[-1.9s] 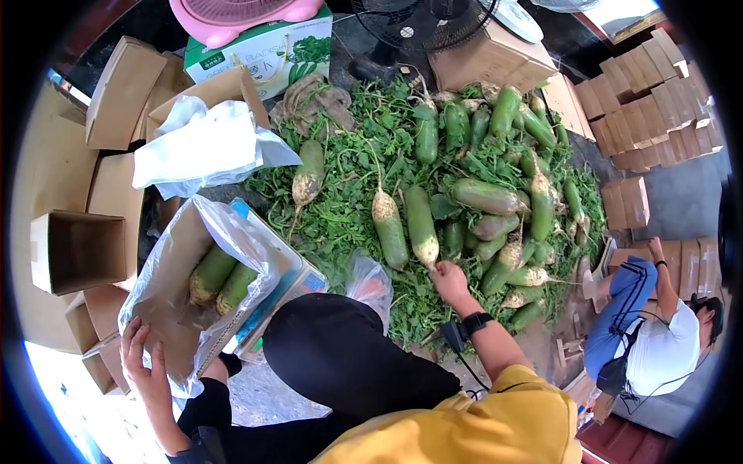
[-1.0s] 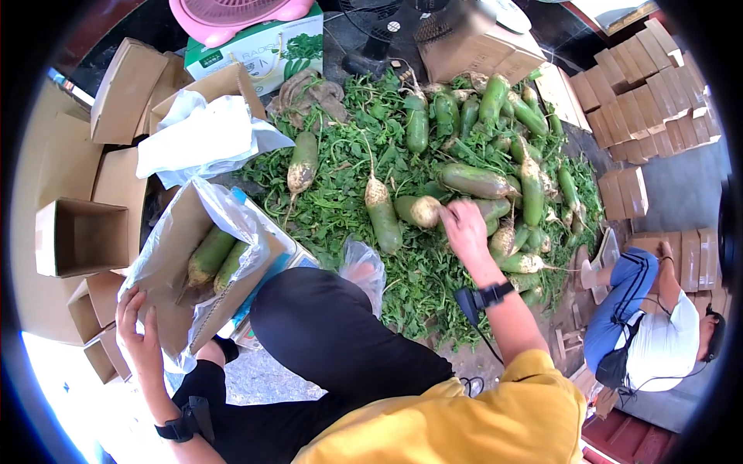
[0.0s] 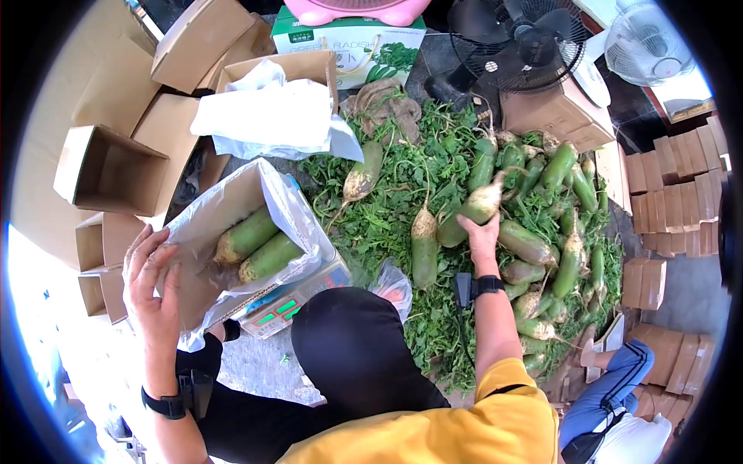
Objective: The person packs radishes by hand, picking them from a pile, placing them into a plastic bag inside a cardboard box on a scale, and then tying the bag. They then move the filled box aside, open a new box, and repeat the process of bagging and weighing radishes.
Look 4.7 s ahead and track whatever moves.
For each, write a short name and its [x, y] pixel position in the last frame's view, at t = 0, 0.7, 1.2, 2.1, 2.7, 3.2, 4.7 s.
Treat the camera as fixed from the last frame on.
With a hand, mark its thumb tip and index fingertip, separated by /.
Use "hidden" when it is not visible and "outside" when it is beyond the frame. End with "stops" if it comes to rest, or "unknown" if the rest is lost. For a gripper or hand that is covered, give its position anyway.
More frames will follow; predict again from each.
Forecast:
green radish: [470, 215] [498, 175] [488, 173] [272, 111] [231, 272] [236, 281] [138, 287]
translucent white plastic bag: [241, 249] [216, 260] [216, 260] [212, 261] [226, 262] [237, 262] [239, 267]
left hand: [170, 265]/[171, 246] [414, 181]/[402, 174] [434, 141]/[431, 163] [174, 307]/[159, 276] [186, 336]/[153, 281] [186, 337]/[154, 283] [92, 282]/[108, 225]
right hand: [461, 213]/[483, 199] [528, 174]/[509, 159] [521, 181]/[498, 167] [265, 201]/[274, 62] [250, 277]/[224, 248] [261, 282]/[243, 256] [89, 274]/[130, 238]

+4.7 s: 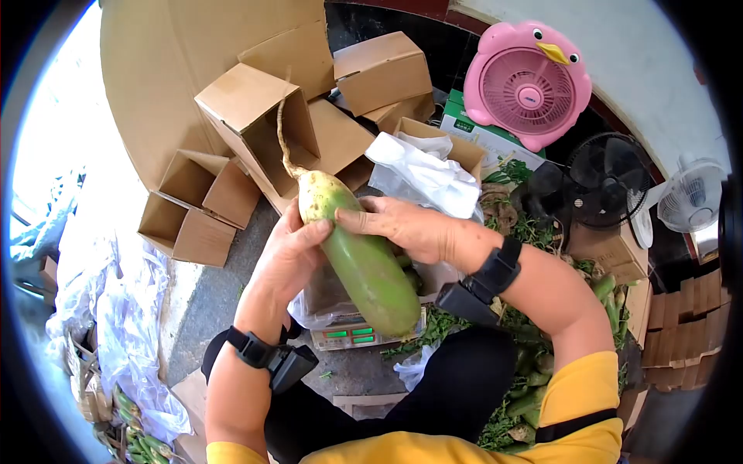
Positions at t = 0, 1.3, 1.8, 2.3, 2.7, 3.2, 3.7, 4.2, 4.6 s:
green radish: [358, 253] [475, 265] [549, 281] [499, 251] [374, 259] [370, 293] [375, 292] [382, 286] [382, 286]
translucent white plastic bag: [337, 296] [337, 296] [337, 296] [375, 258] [376, 266] [381, 276] [375, 275] [349, 269] [352, 270]
left hand: [329, 221]/[327, 185] [394, 238]/[394, 220] [515, 270]/[521, 255] [370, 262]/[376, 229] [325, 296]/[322, 252] [320, 302]/[316, 261] [314, 289]/[318, 254] [313, 259]/[317, 239] [323, 257]/[324, 236]
right hand: [340, 214]/[343, 210] [478, 274]/[489, 252] [591, 283]/[591, 269] [541, 265]/[557, 211] [369, 270]/[373, 233] [403, 296]/[389, 268] [413, 282]/[398, 264] [509, 317]/[514, 312] [475, 333]/[493, 332]

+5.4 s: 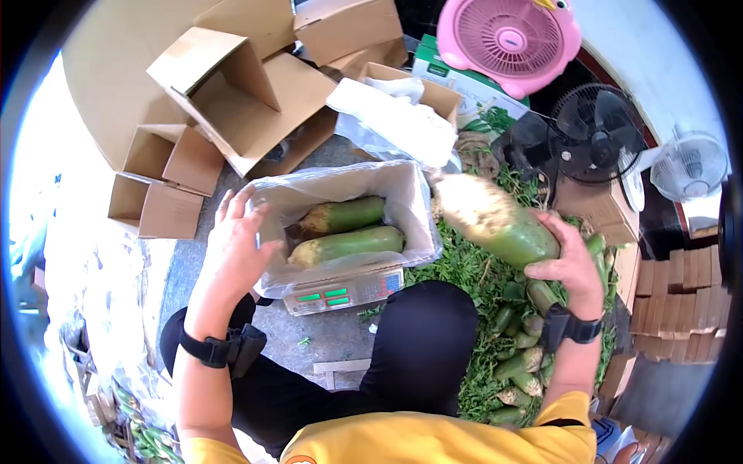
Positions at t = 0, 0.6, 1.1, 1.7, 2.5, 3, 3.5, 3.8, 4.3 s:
green radish: [497, 220] [338, 213] [347, 209] [347, 209] [347, 209] [347, 209] hidden hidden hidden
translucent white plastic bag: [342, 226] [329, 225] [309, 236] [307, 240] [336, 246] [323, 240] [327, 249] [336, 232] [350, 234]
left hand: [269, 242]/[265, 204] [260, 250]/[255, 207] [250, 219]/[243, 188] [243, 214]/[217, 178] [219, 237]/[237, 228] [291, 208]/[301, 166] [312, 235]/[301, 218] [289, 198]/[285, 197] [298, 199]/[293, 203]
right hand: [529, 268]/[524, 209] [362, 224]/[348, 186] [433, 179]/[427, 164] [437, 178]/[438, 167] [479, 161]/[467, 175] [393, 162]/[346, 147] [324, 208]/[309, 183] [380, 235]/[367, 229] [425, 229]/[410, 224]

